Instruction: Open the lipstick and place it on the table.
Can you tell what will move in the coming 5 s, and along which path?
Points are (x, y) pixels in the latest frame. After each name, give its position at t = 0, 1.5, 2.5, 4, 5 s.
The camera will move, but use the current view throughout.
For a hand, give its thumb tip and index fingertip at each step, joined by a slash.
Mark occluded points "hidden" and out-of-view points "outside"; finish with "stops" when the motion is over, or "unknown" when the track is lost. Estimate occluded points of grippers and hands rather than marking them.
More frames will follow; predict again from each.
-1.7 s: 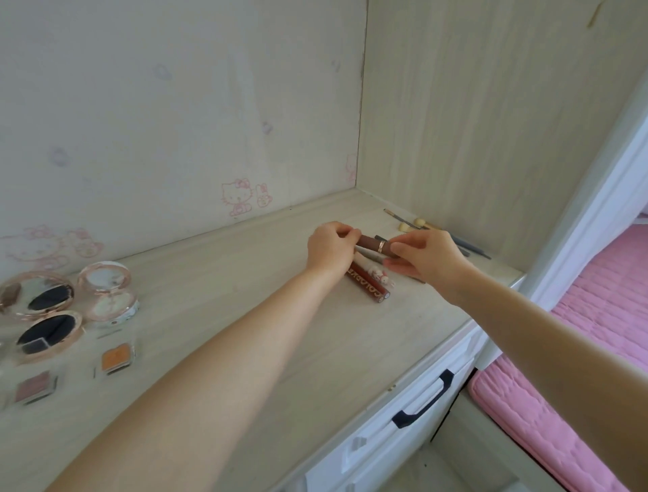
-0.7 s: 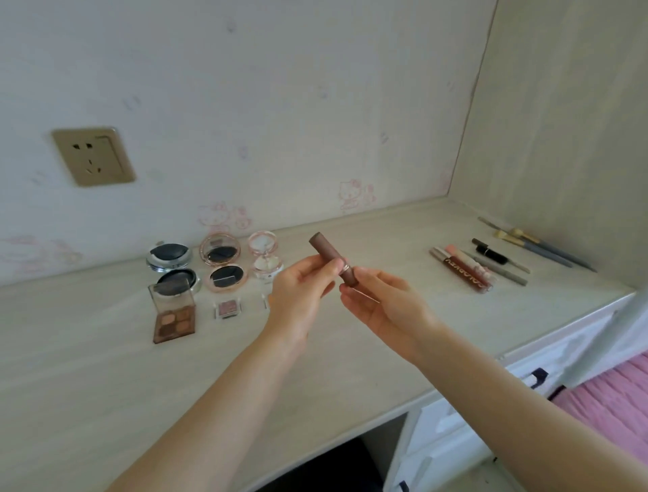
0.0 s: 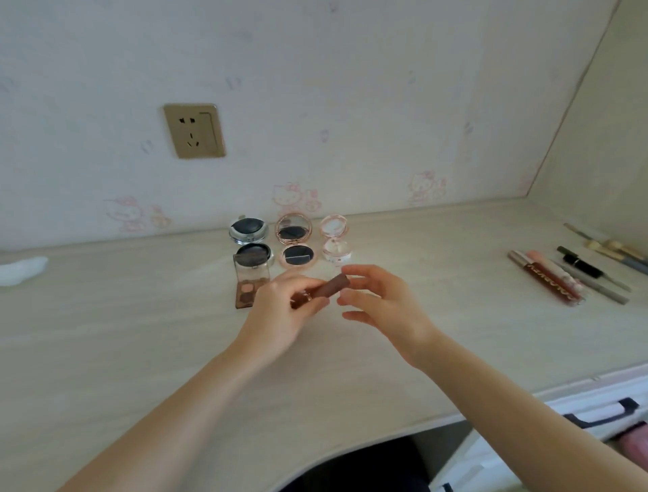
brown lipstick: (303, 297) (299, 329) (308, 315) (400, 203) (372, 214)
brown lipstick cap: (330, 286) (320, 321) (337, 310) (434, 220) (386, 226)
left hand: (328, 299)/(331, 285) (331, 327)/(313, 328) (308, 318)/(313, 312) (400, 206)/(399, 208) (369, 219)/(371, 214)
right hand: (342, 293)/(340, 272) (336, 320)/(326, 308) (342, 314)/(340, 298) (432, 217)/(435, 211) (385, 235)/(383, 222)

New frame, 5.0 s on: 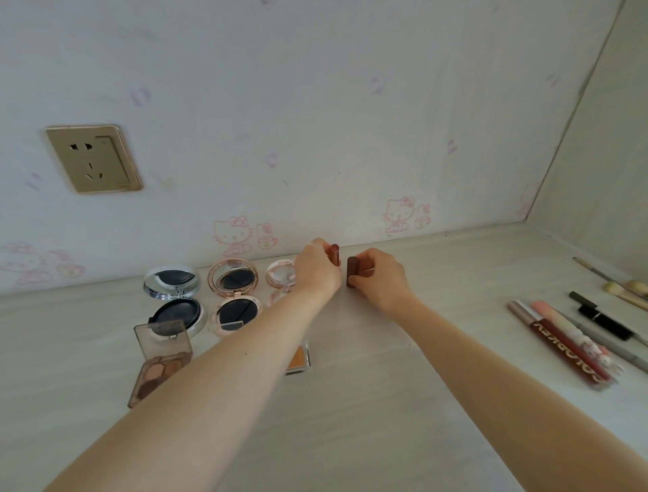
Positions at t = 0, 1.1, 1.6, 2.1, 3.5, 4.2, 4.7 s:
black lipstick: (589, 312) (589, 312) (589, 312) (589, 312) (593, 309) (466, 323) (307, 372)
black lipstick cap: (614, 327) (614, 327) (614, 327) (614, 327) (628, 309) (484, 312) (316, 362)
left hand: (332, 262)/(334, 255) (344, 254)/(343, 233) (468, 311)/(471, 295) (586, 323)/(580, 317) (597, 309)/(598, 303) (479, 339)/(473, 328) (308, 388)/(313, 380)
right hand: (352, 281)/(351, 265) (426, 291)/(421, 267) (577, 344)/(557, 323) outside/(645, 319) (628, 310)/(624, 301) (481, 314)/(490, 302) (312, 368)/(315, 358)

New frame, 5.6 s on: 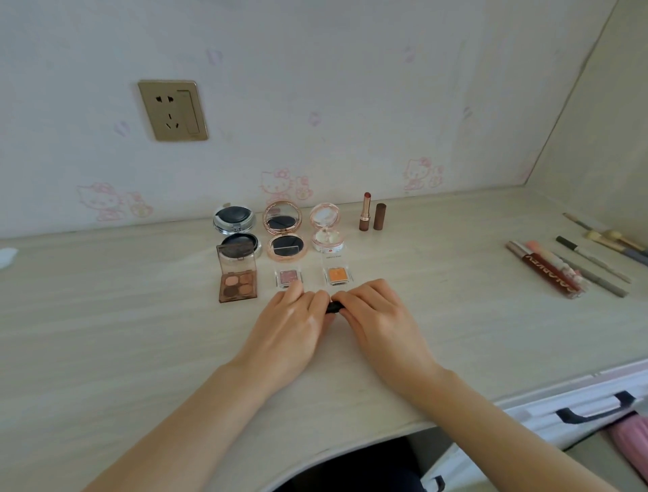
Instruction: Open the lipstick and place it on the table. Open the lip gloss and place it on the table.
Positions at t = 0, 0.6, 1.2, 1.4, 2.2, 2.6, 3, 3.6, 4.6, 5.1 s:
black lipstick: (328, 307) (317, 303) (309, 291) (319, 285) (387, 231) (375, 228) (376, 228) (371, 221) (371, 226) (371, 229)
black lipstick cap: (336, 306) (336, 301) (359, 292) (365, 287) (408, 238) (394, 237) (390, 237) (384, 229) stops
left hand: (331, 309)/(319, 315) (330, 310)/(317, 304) (319, 295)/(316, 293) (328, 291)/(321, 290) (392, 231)/(387, 231) (377, 238)/(375, 236) (376, 235)/(374, 230) (374, 231)/(368, 225) (380, 219)/(379, 207) (470, 256)/(469, 250)
right hand: (345, 308)/(339, 300) (348, 303)/(340, 292) (360, 300)/(350, 285) (365, 295)/(350, 277) (407, 242)/(407, 233) (394, 239)/(391, 229) (391, 242)/(387, 234) (387, 235)/(384, 228) (441, 245)/(436, 232) (555, 273)/(545, 265)

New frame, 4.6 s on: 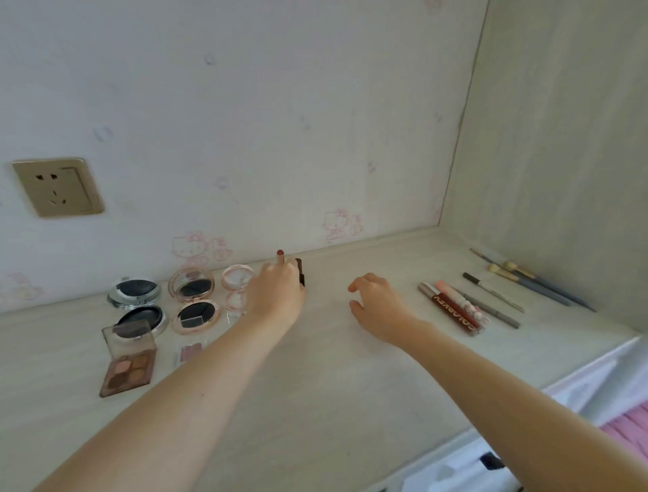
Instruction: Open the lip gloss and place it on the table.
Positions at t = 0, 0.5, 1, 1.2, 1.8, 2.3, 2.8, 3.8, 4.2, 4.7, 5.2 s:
pink lip gloss tube: (449, 292) (449, 292) (449, 292) (448, 289) (447, 273) (411, 258) (318, 313) (200, 384) stops
white decorated lip gloss applicator cap: (473, 310) (473, 310) (473, 310) (469, 307) (478, 292) (448, 268) (363, 309) (235, 378) (221, 380) (232, 381) (233, 381)
left hand: (288, 277)/(289, 265) (376, 306)/(377, 299) (434, 287)/(436, 281) (437, 286)/(439, 280) (437, 277)/(444, 257) (412, 268)/(409, 254) (325, 324)/(317, 310) (202, 398)/(204, 377) (198, 396)/(199, 378) stops
right hand: (352, 296)/(349, 283) (452, 315)/(445, 307) (484, 304)/(486, 305) (476, 301)/(482, 306) (492, 291)/(483, 285) (464, 267)/(450, 263) (345, 309)/(347, 308) (228, 392)/(220, 375) (223, 371)/(221, 363) (220, 399)/(219, 365) (227, 391)/(223, 374)

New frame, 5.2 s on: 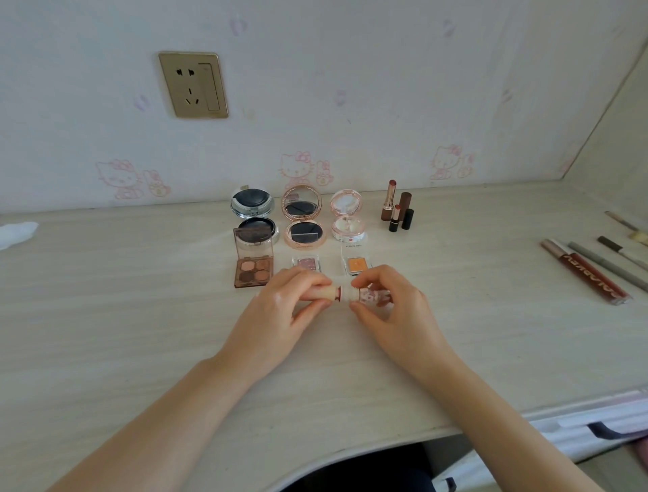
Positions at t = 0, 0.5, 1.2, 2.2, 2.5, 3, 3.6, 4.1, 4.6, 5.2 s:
pink lip gloss tube: (321, 293) (319, 291) (326, 293) (409, 292) (413, 289) (413, 286) (413, 286) (413, 286) (414, 281) (415, 274)
white decorated lip gloss applicator cap: (360, 295) (359, 292) (373, 286) (423, 238) (406, 238) (394, 246) stops
left hand: (327, 300)/(329, 285) (325, 299)/(327, 282) (333, 298)/(335, 288) (426, 307)/(423, 277) (436, 299)/(418, 278) (423, 295)/(417, 286) (416, 289)/(410, 285) (422, 294)/(416, 278) (440, 287)/(440, 279) (562, 270)/(563, 268)
right hand: (352, 304)/(354, 287) (350, 292)/(352, 285) (368, 294)/(369, 265) (418, 236)/(425, 228) (400, 240)/(405, 237) (388, 246)/(391, 239) (389, 244)/(394, 246) (397, 241)/(401, 247) (479, 263)/(471, 255) (637, 289)/(622, 278)

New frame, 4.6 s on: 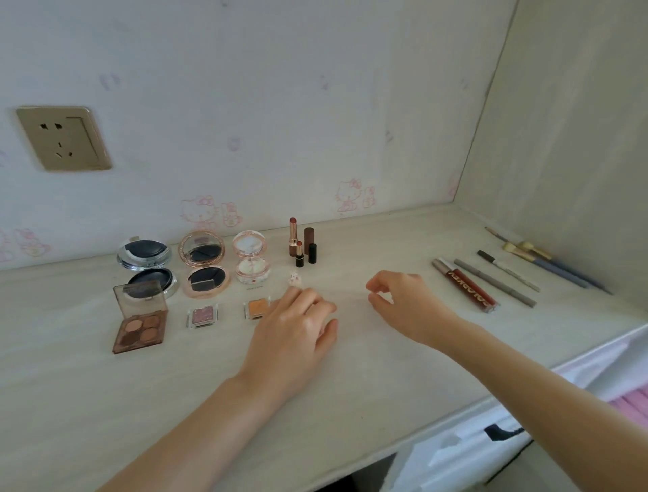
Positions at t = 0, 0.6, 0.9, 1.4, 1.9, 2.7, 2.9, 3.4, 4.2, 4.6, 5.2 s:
red lettered lip gloss with silver cap: (466, 284) (466, 284) (466, 284) (462, 285) (465, 279) (457, 268) (437, 268) (350, 260) (219, 289) (210, 314) (206, 347)
left hand: (331, 321)/(331, 312) (439, 289)/(442, 285) (454, 263)/(455, 263) (437, 263)/(462, 259) (447, 263)/(462, 262) (442, 261)/(442, 255) (422, 268)/(421, 262) (342, 251)/(339, 254) (216, 281)/(221, 269) (206, 323)/(217, 309) (193, 361)/(190, 348)
right hand: (371, 291)/(367, 283) (498, 297)/(489, 289) (493, 288)/(491, 280) (472, 287)/(482, 285) (484, 282)/(484, 285) (482, 277)/(469, 269) (464, 275)/(458, 270) (382, 292)/(377, 274) (223, 339)/(223, 329) (237, 304)/(235, 303) (229, 342)/(221, 349)

